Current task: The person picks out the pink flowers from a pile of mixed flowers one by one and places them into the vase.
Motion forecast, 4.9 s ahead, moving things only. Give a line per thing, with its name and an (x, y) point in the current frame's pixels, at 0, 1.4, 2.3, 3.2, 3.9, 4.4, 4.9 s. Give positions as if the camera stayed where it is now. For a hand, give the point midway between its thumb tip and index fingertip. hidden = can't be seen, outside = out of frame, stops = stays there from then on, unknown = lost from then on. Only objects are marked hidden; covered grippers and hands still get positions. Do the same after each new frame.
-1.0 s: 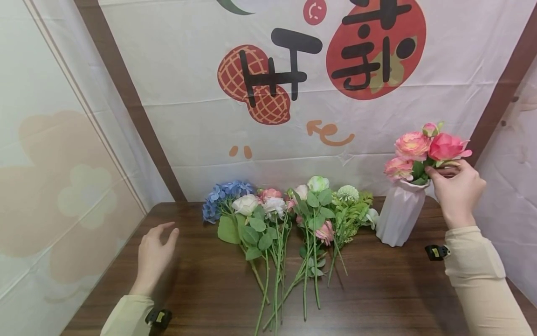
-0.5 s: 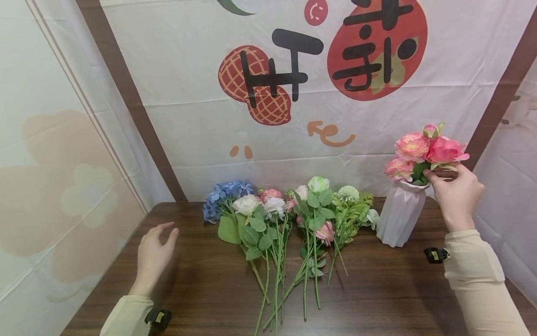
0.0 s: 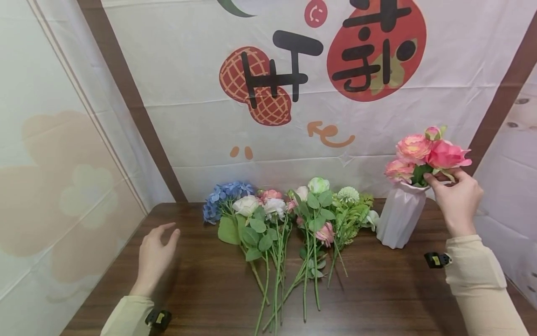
left hand: (165, 226) (202, 202) (222, 193) (250, 194) (270, 201) (281, 206) (281, 219)
right hand: (421, 170) (431, 164) (417, 157) (364, 166) (342, 176) (333, 179) (328, 178)

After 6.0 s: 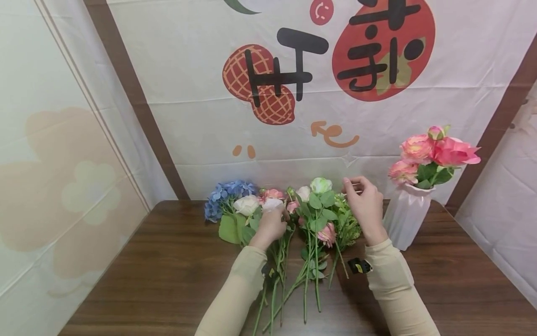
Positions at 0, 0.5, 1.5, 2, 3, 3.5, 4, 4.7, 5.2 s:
light pink rose: (292, 206) (292, 206) (294, 205) (294, 205) (291, 192) (289, 184) (282, 171) (273, 155) (272, 147)
left hand: (275, 220) (278, 225) (287, 218) (285, 220) (279, 215) (279, 207) (274, 196) (271, 182) (270, 177)
right hand: (333, 180) (333, 180) (331, 182) (330, 183) (328, 184) (327, 185) (323, 188) (319, 189) (316, 189)

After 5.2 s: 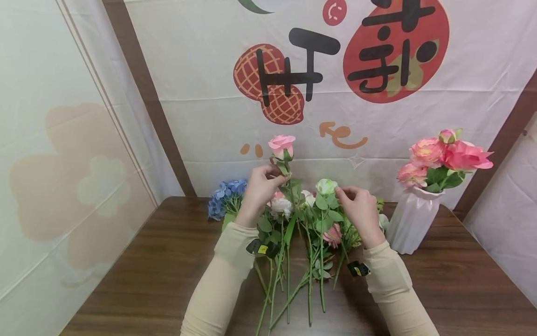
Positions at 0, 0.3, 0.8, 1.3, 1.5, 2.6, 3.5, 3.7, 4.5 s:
light pink rose: (282, 146) (278, 141) (271, 136) (269, 142) (269, 146) (274, 155) (284, 157) (286, 155) (291, 151)
left hand: (278, 176) (276, 174) (275, 166) (280, 167) (282, 168) (290, 175) (297, 179) (294, 179) (268, 184)
right hand: (324, 189) (322, 186) (319, 182) (315, 179) (313, 180) (302, 188) (306, 190) (307, 190) (314, 184)

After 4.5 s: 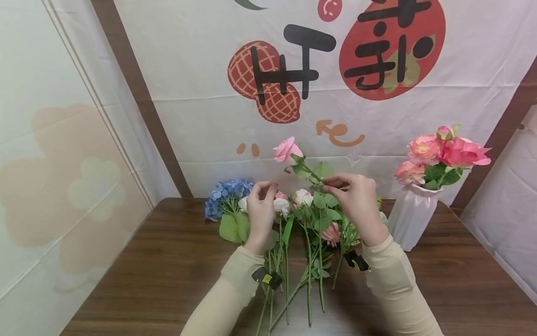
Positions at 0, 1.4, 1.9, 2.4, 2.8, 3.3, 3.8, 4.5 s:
light pink rose: (288, 150) (301, 122) (310, 113) (322, 106) (333, 104) (355, 94) (379, 93) (401, 99)
left hand: (265, 184) (230, 197) (217, 202) (210, 207) (206, 208) (199, 211) (196, 211) (194, 213)
right hand: (311, 183) (335, 150) (342, 142) (352, 136) (358, 135) (372, 132) (388, 136) (405, 143)

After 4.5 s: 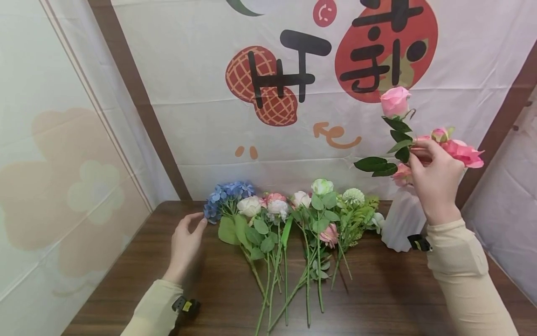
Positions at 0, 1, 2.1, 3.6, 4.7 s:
light pink rose: (395, 102) (410, 115) (422, 118) (443, 122) (443, 132)
left hand: (193, 216) (191, 216) (191, 218) (188, 226) (183, 226)
right hand: (400, 145) (413, 156) (426, 155) (427, 148) (427, 157)

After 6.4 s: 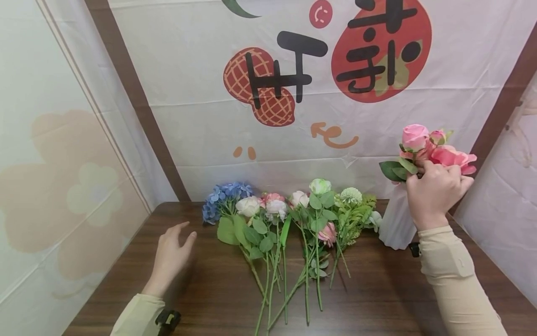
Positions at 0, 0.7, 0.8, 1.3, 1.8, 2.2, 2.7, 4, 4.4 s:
light pink rose: (415, 137) (428, 133) (430, 131) stops
left hand: (180, 226) (181, 225) (182, 224) (194, 215) (212, 205) (224, 199) (237, 197) (256, 217) (258, 217)
right hand: (411, 166) (410, 162) (411, 161) (411, 155) (381, 162) (360, 167) (343, 175) (334, 184) (337, 183)

